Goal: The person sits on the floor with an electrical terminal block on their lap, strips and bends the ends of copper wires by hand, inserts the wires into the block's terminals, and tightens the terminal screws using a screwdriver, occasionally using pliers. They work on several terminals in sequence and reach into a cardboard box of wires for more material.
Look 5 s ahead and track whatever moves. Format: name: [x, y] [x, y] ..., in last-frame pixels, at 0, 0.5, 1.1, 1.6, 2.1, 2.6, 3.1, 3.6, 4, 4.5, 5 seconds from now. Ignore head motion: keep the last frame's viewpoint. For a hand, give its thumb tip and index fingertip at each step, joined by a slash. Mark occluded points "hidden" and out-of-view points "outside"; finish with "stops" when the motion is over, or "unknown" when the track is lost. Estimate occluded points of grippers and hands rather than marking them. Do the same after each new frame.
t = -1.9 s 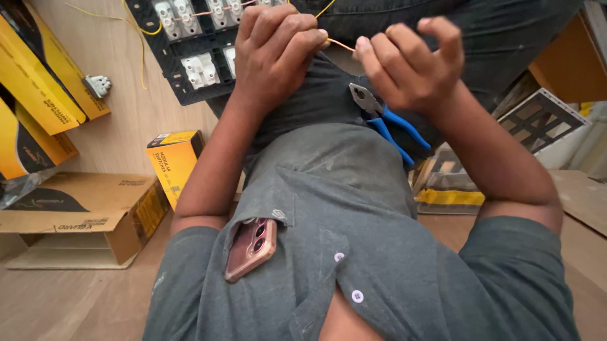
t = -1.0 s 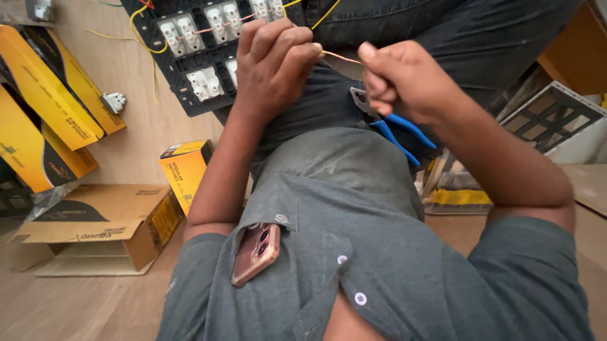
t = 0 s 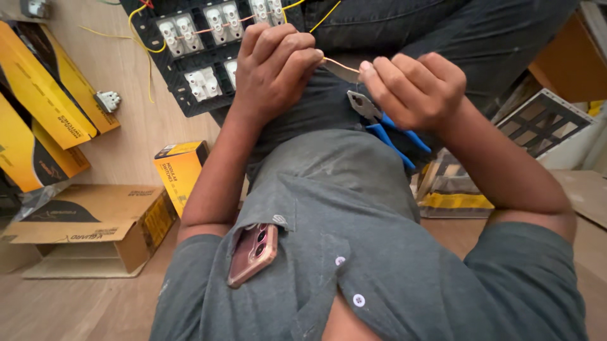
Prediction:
yellow wire with stripped copper end: [326, 59] [321, 55] [322, 57] [322, 59] [319, 59] [316, 57] [315, 53] [311, 68] [301, 59] [306, 59] [306, 63]
left hand: [316, 58]/[315, 53] [310, 52]/[310, 49] [311, 53]/[310, 50] [312, 55]/[310, 50] [310, 54]/[307, 51] [303, 55]/[305, 51] [304, 59]/[311, 52] [292, 71]/[294, 67] [285, 64]/[287, 58] [294, 63]/[293, 59] [286, 67]/[288, 64]
right hand: [369, 69]/[368, 63] [373, 92]/[389, 40] [373, 74]/[376, 72] [361, 95]/[380, 59] [360, 80]/[373, 56] [380, 59]/[383, 83] [327, 62]/[326, 42] [365, 69]/[356, 66] [400, 56]/[410, 63] [322, 65]/[320, 52] [354, 60]/[361, 59]

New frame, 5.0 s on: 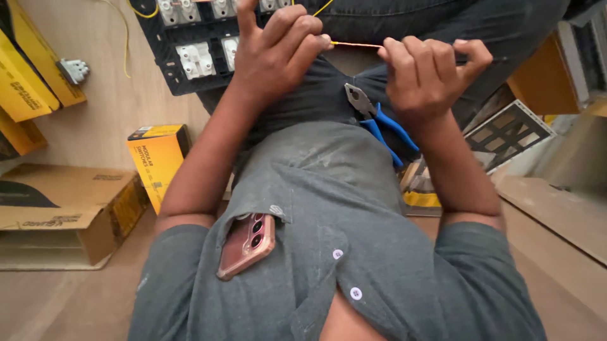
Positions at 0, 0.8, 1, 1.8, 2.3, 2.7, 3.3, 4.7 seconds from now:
black switch board with white terminal modules: [201, 34] [249, 31] [236, 30] [244, 24] stops
yellow wire with stripped copper end: [335, 44] [300, 46] [293, 53] [346, 5] [341, 12] [341, 11] [339, 12] [332, 17]
left hand: [310, 46]/[313, 43] [283, 66]/[261, 11] [242, 49]/[217, 12] [245, 29]/[229, 14] [238, 34]/[226, 16] [238, 32]/[228, 15] [234, 34]/[224, 17] [232, 34]/[220, 17]
right hand: [387, 45]/[394, 45] [321, 62]/[308, 43] [304, 69]/[300, 64] [351, 44]/[350, 37] [342, 45]/[342, 42] [344, 44]/[343, 42] [340, 46]/[340, 42] [327, 53]/[324, 50]

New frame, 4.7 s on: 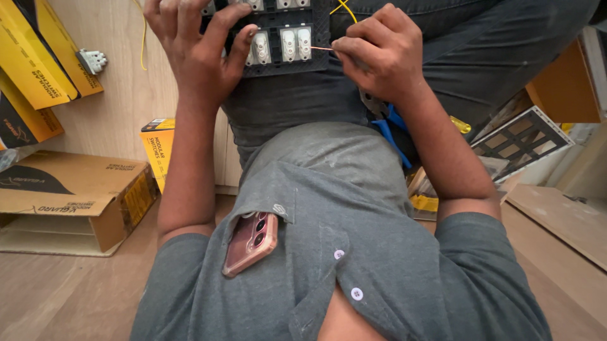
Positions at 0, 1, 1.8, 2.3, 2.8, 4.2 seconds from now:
black switch board with white terminal modules: [260, 21] [263, 23] [268, 28] [269, 29] [283, 22] [282, 22]
yellow wire with stripped copper end: [352, 15] [348, 14] [334, 16] [333, 19] [341, 16] [321, 43]
left hand: [251, 29]/[240, 11] [253, 27]/[243, 10] [260, 67]/[259, 45] [261, 61]/[268, 45] [271, 58]/[278, 46] [271, 59]/[278, 42]
right hand: [345, 51]/[342, 48] [331, 45]/[331, 42] [336, 53]/[324, 46] [335, 53]/[326, 45] [344, 51]/[335, 43] [334, 47]/[335, 39]

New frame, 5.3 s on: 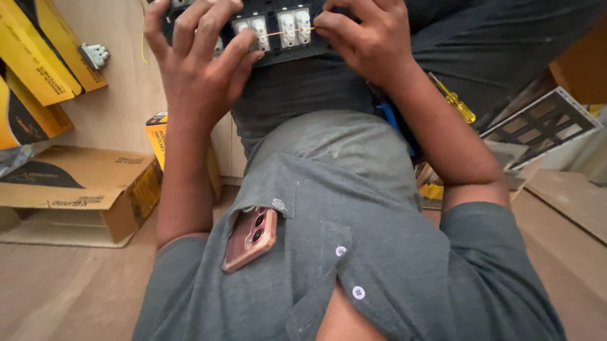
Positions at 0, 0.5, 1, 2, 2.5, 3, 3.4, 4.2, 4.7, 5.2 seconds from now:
black switch board with white terminal modules: [249, 13] [261, 6] [262, 9] [257, 16] [274, 15] [270, 17] [241, 24] [245, 17] [238, 25] [229, 26]
yellow wire with stripped copper end: [312, 28] [315, 28] [315, 28] [325, 22] stops
yellow tester screwdriver: [453, 99] [453, 99] [453, 99] [453, 99] [444, 107] [423, 81] [382, 57] [326, 39] [310, 38] [294, 38]
left hand: [247, 55]/[244, 41] [261, 46]/[256, 41] [265, 48]/[257, 41] [260, 56]/[244, 29] [268, 51]/[277, 36] [255, 44]/[264, 34] [248, 57]/[225, 25] [244, 44]/[255, 34] [242, 49]/[247, 33] [242, 45]/[241, 34]
right hand: [328, 32]/[326, 26] [340, 28]/[339, 22] [337, 29]/[335, 23] [448, 60]/[470, 43] [442, 118]/[467, 102] [419, 87]/[426, 77] [379, 67]/[381, 47] [333, 49]/[329, 39] [305, 48]/[306, 42] [287, 57]/[306, 37]

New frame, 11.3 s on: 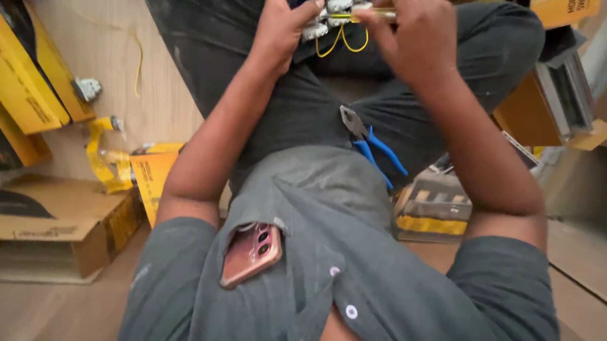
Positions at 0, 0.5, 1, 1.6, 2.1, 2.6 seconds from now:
black switch board with white terminal modules: [327, 17] [320, 21] [322, 21] [316, 23] [326, 27] [334, 15]
yellow tester screwdriver: [365, 14] [352, 17] [360, 17] [355, 23] [342, 34] [338, 31]
left hand: [321, 1]/[315, 4] [320, 0]/[310, 2] [321, 5]/[315, 9] [317, 8]/[315, 16] [327, 15]/[323, 21] [323, 10]/[321, 11]
right hand: [363, 23]/[381, 18] [363, 16]/[377, 15] [367, 18]/[378, 19] [356, 34]/[374, 25] [351, 44]/[362, 40] [345, 43]/[353, 32]

